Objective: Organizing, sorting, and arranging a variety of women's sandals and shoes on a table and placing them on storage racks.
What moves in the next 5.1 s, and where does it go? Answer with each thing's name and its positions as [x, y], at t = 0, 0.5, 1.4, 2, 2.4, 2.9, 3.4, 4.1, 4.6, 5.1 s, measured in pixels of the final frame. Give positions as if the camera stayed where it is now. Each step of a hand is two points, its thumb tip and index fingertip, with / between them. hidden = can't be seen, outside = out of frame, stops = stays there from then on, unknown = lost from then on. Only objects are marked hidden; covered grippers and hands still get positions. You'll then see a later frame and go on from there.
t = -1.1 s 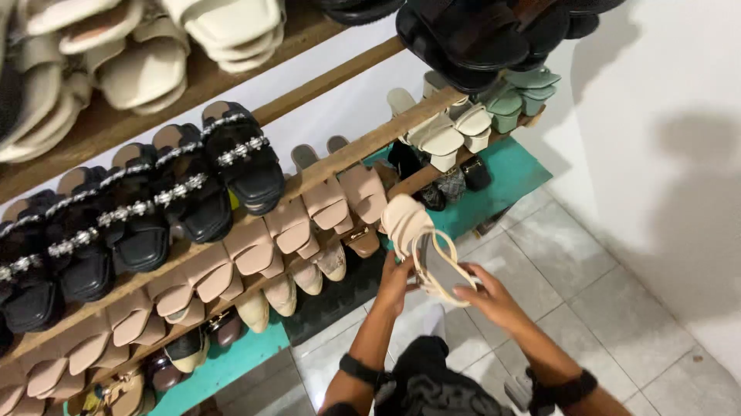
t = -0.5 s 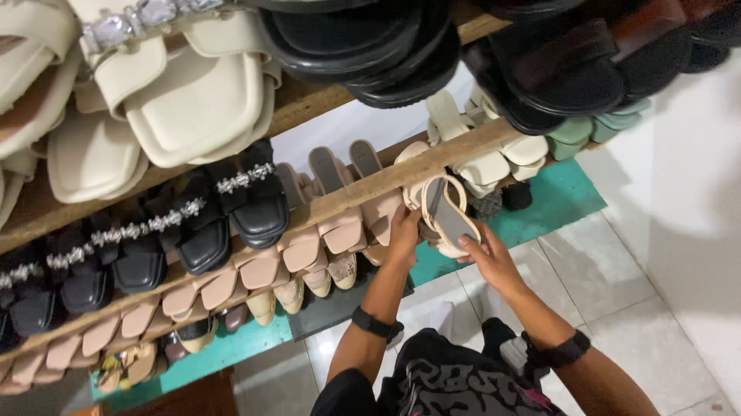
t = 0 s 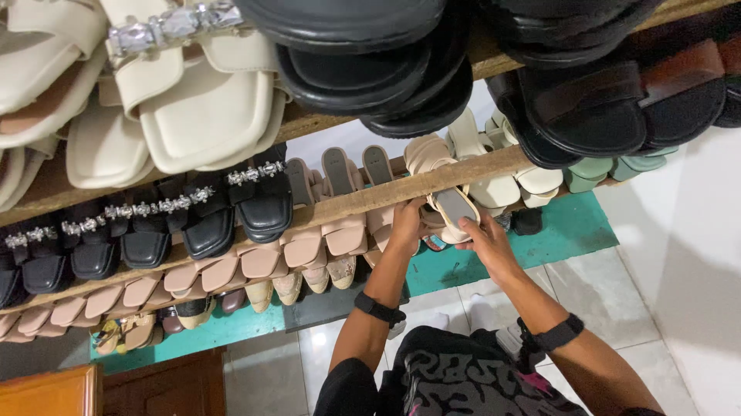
cream strappy heeled sandals, stacked pair: [443, 194] [457, 227] [468, 295] [403, 254] [418, 211] [413, 199] [414, 202] [417, 204] [397, 210] hidden
left hand: [423, 198]/[428, 191] [375, 201]/[399, 210] [441, 304]/[454, 290] [408, 276]/[411, 267] [423, 222]/[422, 219] [401, 204]/[402, 202] [404, 210]/[405, 205] [407, 212]/[411, 213] [375, 250]/[370, 242] outside
right hand: [463, 221]/[462, 207] [516, 252]/[501, 232] [529, 266]/[497, 253] [450, 232]/[448, 216] [448, 250]/[447, 237] [447, 256]/[444, 232] [448, 267]/[442, 238] [447, 267]/[446, 242] [461, 259]/[453, 251] [419, 280]/[410, 289]

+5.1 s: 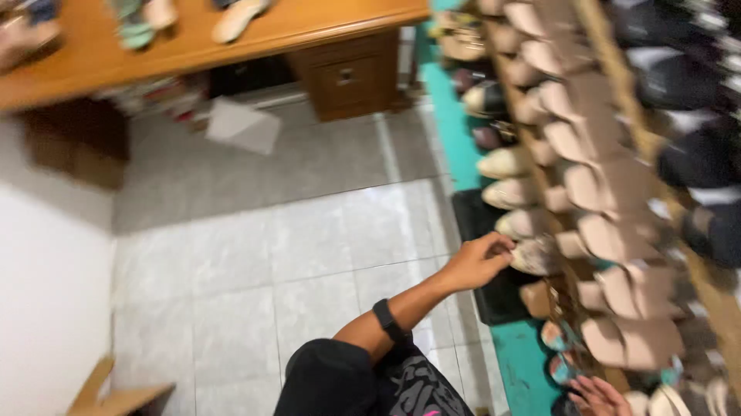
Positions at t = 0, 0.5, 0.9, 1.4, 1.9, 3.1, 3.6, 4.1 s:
tan strappy heeled sandals, stacked pair: hidden hidden hidden [33, 64] [33, 64] [68, 83] [66, 81] [34, 41]
left hand: [509, 256]/[510, 246] [193, 243]/[199, 237] [95, 212]/[102, 210] [63, 135]/[69, 134] [13, 79]/[20, 80] [37, 73]/[35, 72] [36, 72]/[34, 68] outside
right hand: [610, 394]/[596, 379] [335, 259]/[333, 248] [235, 180]/[235, 172] [203, 82]/[203, 78] [125, 23]/[123, 21] [89, 6]/[94, 4] [85, 7]/[89, 7] [85, 11]/[89, 11]

